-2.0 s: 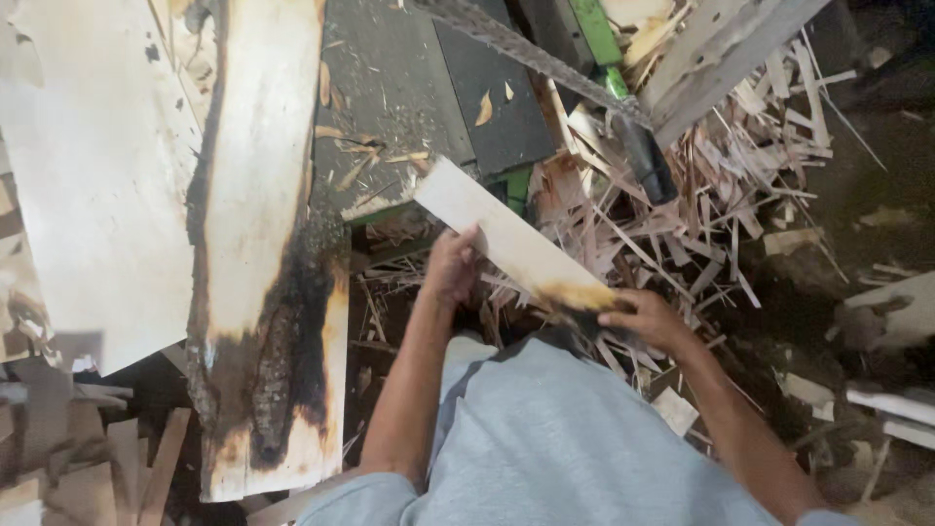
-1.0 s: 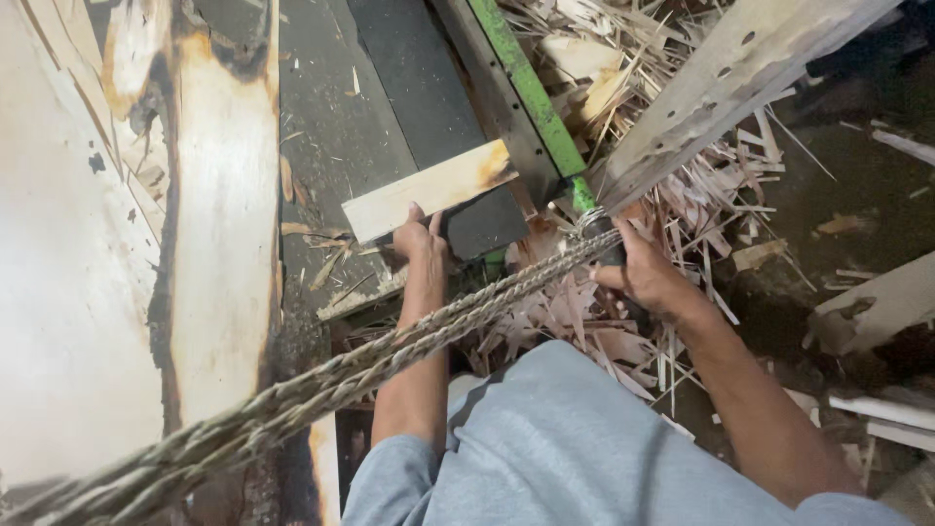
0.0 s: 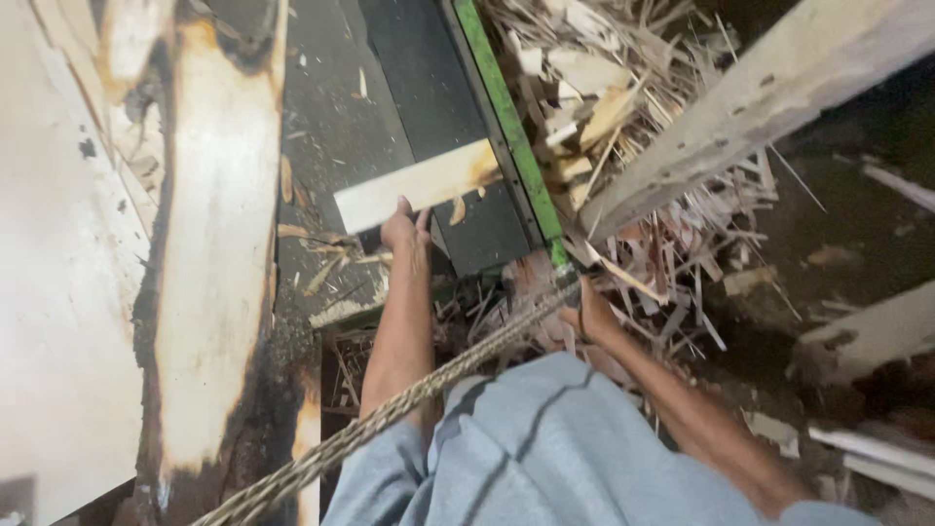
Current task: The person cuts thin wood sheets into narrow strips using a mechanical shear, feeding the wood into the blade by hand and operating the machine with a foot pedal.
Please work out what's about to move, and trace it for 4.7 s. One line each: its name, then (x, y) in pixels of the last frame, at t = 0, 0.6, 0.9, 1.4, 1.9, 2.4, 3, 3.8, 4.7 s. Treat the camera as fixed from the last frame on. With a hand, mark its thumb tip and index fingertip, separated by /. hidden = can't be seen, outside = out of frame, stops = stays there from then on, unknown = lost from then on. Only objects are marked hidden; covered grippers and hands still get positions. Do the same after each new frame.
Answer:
short veneer strip with scorched end: (418, 186) (462, 172) (462, 174) (480, 139) (482, 130) (464, 139) (423, 244) hidden hidden
green shear blade lever with black handle: (504, 117) (550, 103) (548, 98) (544, 102) (557, 93) (526, 104) (505, 17) hidden hidden
braided rope: (416, 394) (472, 403) (477, 396) (512, 391) (559, 377) (438, 406) (483, 59) hidden hidden
left hand: (395, 195)/(400, 197) (435, 209)/(408, 194) (454, 223)/(430, 219) (493, 185)/(466, 161) (493, 180)/(465, 150) (477, 189)/(443, 165) (443, 312)/(427, 281) (3, 423)/(23, 397) outside
right hand: (556, 306)/(574, 259) (595, 293)/(606, 264) (594, 294)/(600, 272) (598, 296)/(610, 245) (626, 288)/(625, 232) (575, 284)/(587, 253) (577, 282)/(568, 280) (393, 368)/(390, 353) outside

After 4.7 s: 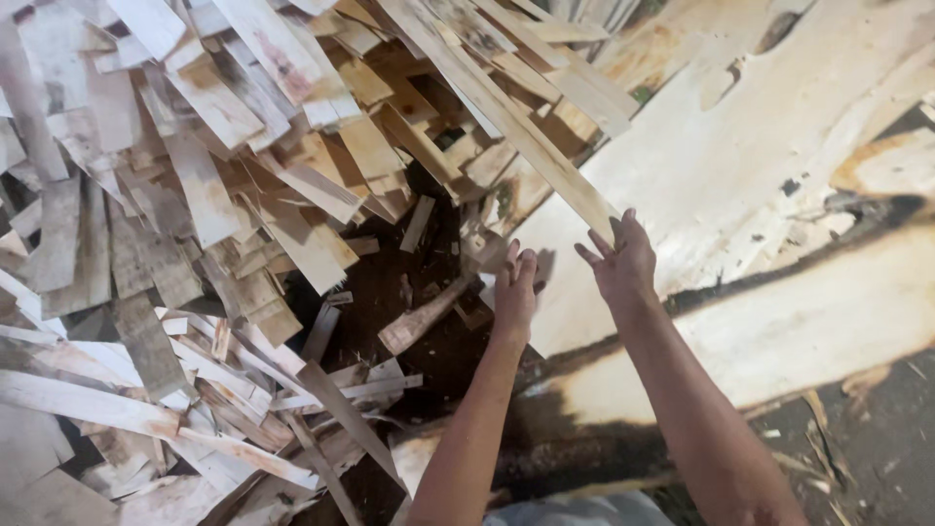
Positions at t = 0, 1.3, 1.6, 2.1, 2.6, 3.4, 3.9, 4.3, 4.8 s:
long veneer sheet with dark bark edges: (745, 343) (745, 343) (745, 343) (745, 343) (745, 343) (683, 371) (678, 382) (741, 357) (852, 442)
long narrow pale veneer strip: (504, 117) (503, 27) (503, 0) (549, 74) stops
left hand: (526, 254)/(515, 244) (533, 192)/(503, 164) (510, 216)/(486, 194) (495, 226)/(467, 210) (506, 378)/(474, 360) (521, 406)/(519, 389) (530, 381)/(533, 371) (628, 373)/(625, 368) (709, 489)/(715, 466)
right hand: (632, 210)/(614, 214) (598, 98)/(597, 102) (562, 43)/(575, 55) (528, 114)/(546, 94) (719, 349)/(769, 339) (651, 469)/(648, 454) (710, 498)/(728, 492) (765, 500)/(771, 494) outside

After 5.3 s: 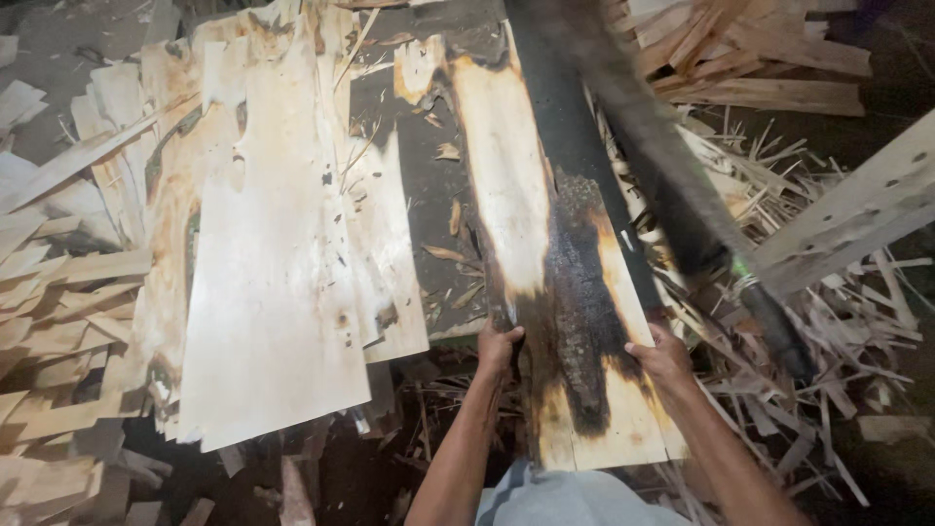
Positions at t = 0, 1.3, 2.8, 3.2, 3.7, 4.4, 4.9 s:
long veneer sheet with dark bark edges: (541, 234) (596, 209) (626, 175) (600, 181) (592, 185) (587, 201) (583, 204)
green shear blade lever with black handle: (665, 161) (689, 137) (686, 147) (732, 128) (744, 149) (740, 169) (744, 163)
braided rope: (628, 102) (522, 337) (581, 391) (666, 337) (704, 335) (621, 373) (581, 358)
left hand: (523, 331)/(513, 310) (581, 312)/(573, 305) (612, 260)/(603, 250) (583, 246)/(574, 237) (573, 220)/(567, 209) (623, 313)/(579, 272) (591, 304)/(582, 282)
right hand: (631, 347)/(631, 332) (758, 304)/(737, 293) (716, 344)/(730, 317) (757, 307)/(762, 281) (759, 313)/(775, 281) (756, 329)/(771, 302) (758, 325)/(771, 297)

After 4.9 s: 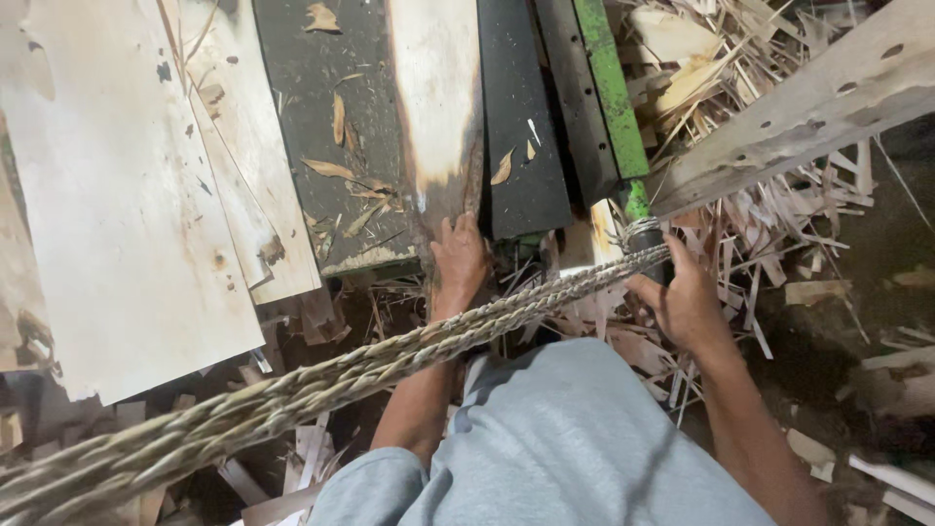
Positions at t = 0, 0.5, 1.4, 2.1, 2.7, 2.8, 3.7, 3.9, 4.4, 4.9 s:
long veneer sheet with dark bark edges: (441, 124) (457, 141) (378, 162) (340, 136) (309, 106) (294, 121) (330, 110) (354, 94) (347, 110) (335, 125)
green shear blade lever with black handle: (608, 80) (587, 58) (587, 58) (587, 58) (587, 58) (587, 58) (576, 33) (577, 37) (555, 31) (561, 27)
braided rope: (394, 358) (488, 361) (488, 361) (488, 361) (488, 361) (488, 361) (548, 355) (537, 337) (555, 336) (569, 340)
left hand: (475, 239)/(465, 213) (458, 221)/(455, 191) (349, 282)/(357, 239) (321, 157)/(319, 136) (352, 151)/(338, 135) (374, 171)/(369, 164) (366, 134)/(379, 146) (427, 123)/(438, 139) (314, 117)/(331, 135) (326, 136)/(334, 155)
right hand: (627, 281)/(654, 241) (629, 281)/(615, 271) (440, 329)/(440, 292) (481, 318)/(490, 289) (678, 260)/(661, 250) (670, 265)/(659, 244) (632, 276)/(652, 218) (620, 271)/(645, 223) (623, 277)/(640, 225) (627, 279)/(642, 235)

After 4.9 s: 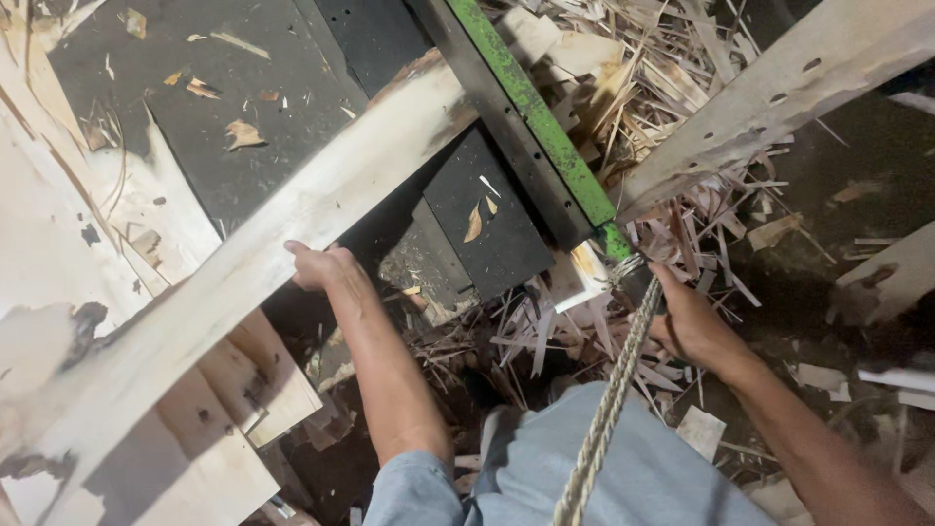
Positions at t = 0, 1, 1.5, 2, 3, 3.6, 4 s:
long veneer sheet with dark bark edges: (292, 226) (301, 256) (265, 296) (351, 182) (416, 180) (424, 166) (387, 166)
green shear blade lever with black handle: (529, 110) (508, 126) (562, 106) (553, 97) (572, 81) stops
braided rope: (614, 402) (473, 423) (491, 444) (392, 411) (380, 343) (410, 399) (439, 426)
left hand: (286, 242)/(297, 256) (354, 256)/(357, 279) (348, 289)/(326, 278) (363, 244)/(339, 244) (461, 327)/(457, 315) (477, 322)/(456, 308) (414, 340)/(371, 319)
right hand: (642, 319)/(642, 271) (592, 308)/(600, 286) (647, 313)/(644, 284) (644, 313)/(644, 296) (677, 300)/(671, 278) (664, 302)/(659, 281) (665, 303)/(659, 275)

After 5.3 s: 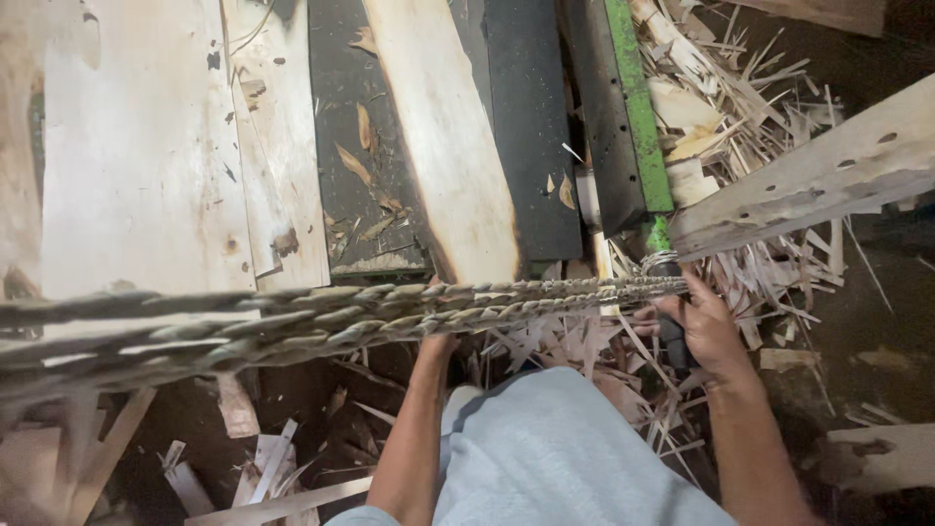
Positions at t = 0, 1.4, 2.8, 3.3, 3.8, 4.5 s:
long veneer sheet with dark bark edges: (441, 139) (523, 163) (329, 114) (433, 147) (468, 161) (524, 152)
green shear blade lever with black handle: (638, 102) (612, 69) (612, 69) (612, 69) (615, 60) (649, 45)
braided rope: (394, 314) (410, 365) (410, 365) (410, 365) (478, 362) (523, 339)
left hand: (447, 285)/(453, 271) (560, 260)/(514, 223) (322, 246)/(319, 215) (413, 224)/(415, 207) (450, 268)/(439, 220) (515, 264)/(500, 216)
right hand: (665, 295)/(657, 270) (545, 319)/(564, 291) (440, 268)/(441, 244) (653, 293)/(623, 273) (634, 333)/(649, 272) (655, 307)/(679, 241)

